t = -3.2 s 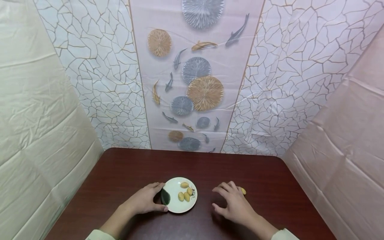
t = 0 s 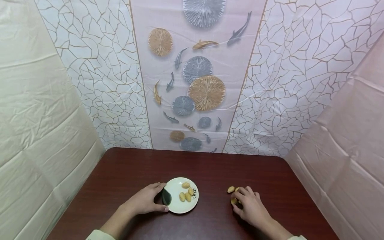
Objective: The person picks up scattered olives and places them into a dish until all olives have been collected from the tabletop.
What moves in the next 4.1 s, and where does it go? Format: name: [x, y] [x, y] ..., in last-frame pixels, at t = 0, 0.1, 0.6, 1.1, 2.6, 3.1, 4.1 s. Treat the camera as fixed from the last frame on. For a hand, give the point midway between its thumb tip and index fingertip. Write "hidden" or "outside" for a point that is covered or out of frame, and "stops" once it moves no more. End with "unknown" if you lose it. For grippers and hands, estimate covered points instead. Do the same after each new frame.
yellow olive: [234, 201] [234, 200] [227, 199] [217, 197] [189, 202] [182, 203] [182, 203]
right hand: [235, 202] [235, 201] [229, 200] [219, 197] [192, 202] [194, 201] [215, 201]

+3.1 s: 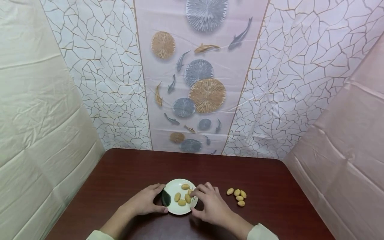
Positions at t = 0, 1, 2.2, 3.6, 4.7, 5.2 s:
right hand: [194, 202] [214, 202] [235, 196] [245, 196] [243, 195] [238, 196]

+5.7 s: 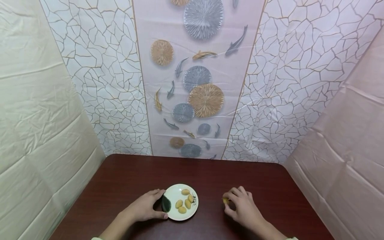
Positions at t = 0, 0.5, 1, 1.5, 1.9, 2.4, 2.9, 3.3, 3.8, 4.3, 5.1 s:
yellow olive: [226, 201] [215, 201] [205, 201] [196, 200] [191, 200] [185, 196] stops
right hand: [228, 201] [217, 202] [207, 201] [198, 200] [193, 199] [188, 196] [186, 196] [186, 196] [186, 196] [187, 196] [198, 195]

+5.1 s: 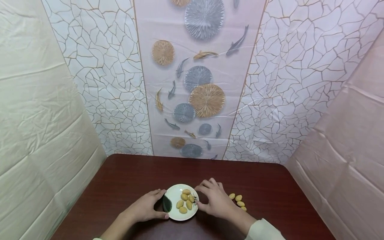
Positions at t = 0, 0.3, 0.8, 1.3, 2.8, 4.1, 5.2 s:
right hand: [199, 195] [203, 197] [210, 197] [216, 198] [232, 197] stops

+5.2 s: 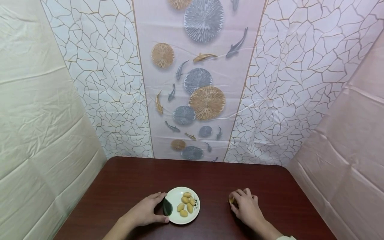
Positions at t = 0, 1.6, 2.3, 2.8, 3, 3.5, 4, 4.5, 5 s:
yellow olive: [232, 199] [216, 204] [205, 205] [197, 204] [195, 203] [190, 203] [184, 201] [180, 200] [174, 196]
right hand: [233, 202] [218, 206] [207, 205] [199, 205] [197, 203] [190, 202] [186, 200] [183, 199] [182, 199]

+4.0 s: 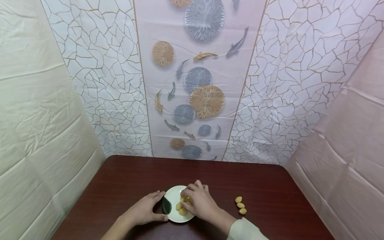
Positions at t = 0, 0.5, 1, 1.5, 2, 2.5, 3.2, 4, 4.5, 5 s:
yellow olive: [183, 199] [180, 199] [173, 195] [175, 200] stops
right hand: [185, 199] [182, 198] [182, 198] [185, 200] [192, 200] [203, 202] [213, 204] [222, 205] [227, 206] [234, 208]

